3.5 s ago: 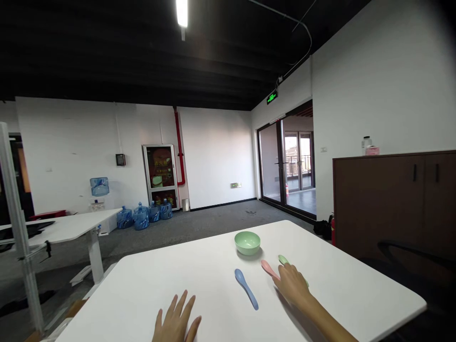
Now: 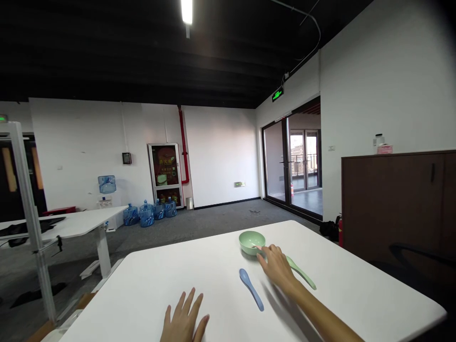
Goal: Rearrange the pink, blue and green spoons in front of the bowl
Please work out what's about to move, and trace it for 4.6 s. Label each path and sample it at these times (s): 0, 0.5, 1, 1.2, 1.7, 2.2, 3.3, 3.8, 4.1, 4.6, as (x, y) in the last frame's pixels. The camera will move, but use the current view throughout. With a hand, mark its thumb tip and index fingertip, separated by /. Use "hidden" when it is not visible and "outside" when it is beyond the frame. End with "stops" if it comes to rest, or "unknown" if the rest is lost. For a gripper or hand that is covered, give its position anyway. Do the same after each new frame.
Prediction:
pink spoon: (257, 248) (253, 246) (254, 239) (263, 237) (284, 246) (302, 260) (303, 266) stops
green spoon: (300, 271) (300, 271) (300, 271) (300, 271) (300, 271) (300, 271) (300, 271) (300, 271) (295, 267) (284, 270)
right hand: (260, 254)/(260, 252) (256, 246)/(257, 246) (258, 240)/(261, 245) (267, 238)/(270, 244) (292, 250)/(294, 257) (310, 264)/(311, 273) (307, 274)/(306, 275) (303, 266)/(306, 272) (305, 272)/(293, 258) (290, 272)/(291, 278)

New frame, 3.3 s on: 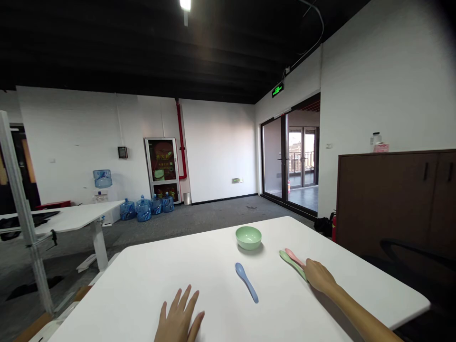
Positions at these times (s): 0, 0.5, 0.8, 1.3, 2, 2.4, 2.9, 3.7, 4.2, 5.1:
green spoon: (294, 265) (294, 265) (290, 262) (279, 265) (271, 268) stops
right hand: (301, 268)/(300, 269) (298, 260)/(300, 266) (299, 266)/(288, 253) (285, 266)/(286, 272) (277, 270)/(277, 277) (276, 269)/(278, 276) (269, 260)/(271, 256) (266, 279)/(265, 261) (271, 272)/(270, 259) (304, 266)/(303, 271)

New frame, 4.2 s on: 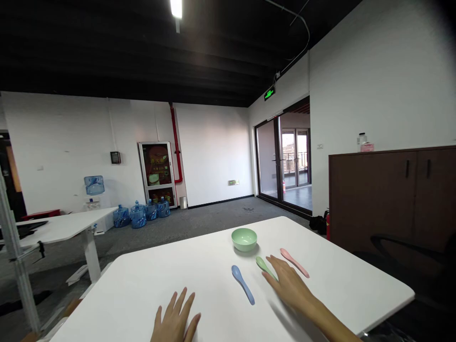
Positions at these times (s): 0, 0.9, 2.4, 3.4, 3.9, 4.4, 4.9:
pink spoon: (294, 262) (292, 260) (247, 275) stops
blue spoon: (243, 284) (243, 284) (243, 284) (240, 280) (278, 260) (286, 263) (286, 263)
right hand: (266, 272)/(266, 259) (299, 265)/(299, 270) (255, 277)/(256, 289) (248, 283)/(243, 277) (285, 260)/(286, 265) (294, 264)/(293, 269) (292, 265)/(293, 271)

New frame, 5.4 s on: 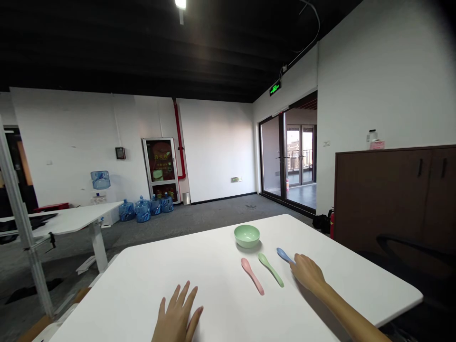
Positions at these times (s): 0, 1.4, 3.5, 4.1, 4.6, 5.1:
pink spoon: (252, 276) (252, 276) hidden (252, 241) stops
right hand: (295, 262)/(297, 268) (262, 269)/(260, 260) unknown

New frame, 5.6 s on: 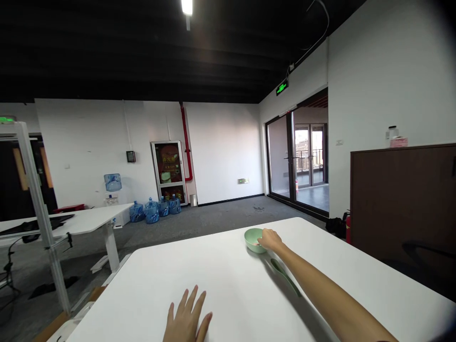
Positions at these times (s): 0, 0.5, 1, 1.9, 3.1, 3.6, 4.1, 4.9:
pink spoon: (259, 243) (261, 242) (265, 240) (275, 276) (279, 277) stops
green spoon: (285, 276) (285, 276) (285, 276) (285, 276) (286, 272) (272, 265) (252, 277) (251, 283)

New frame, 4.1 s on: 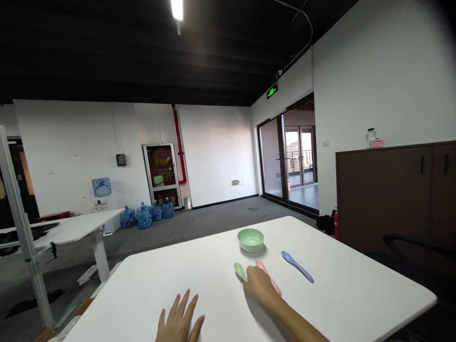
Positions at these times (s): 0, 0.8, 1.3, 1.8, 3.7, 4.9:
pink spoon: (269, 276) (269, 276) (269, 276) (269, 276) hidden (286, 264)
right hand: (253, 284)/(249, 285) (247, 278)/(252, 285) (261, 282)/(260, 263) (263, 283)/(261, 264) unknown

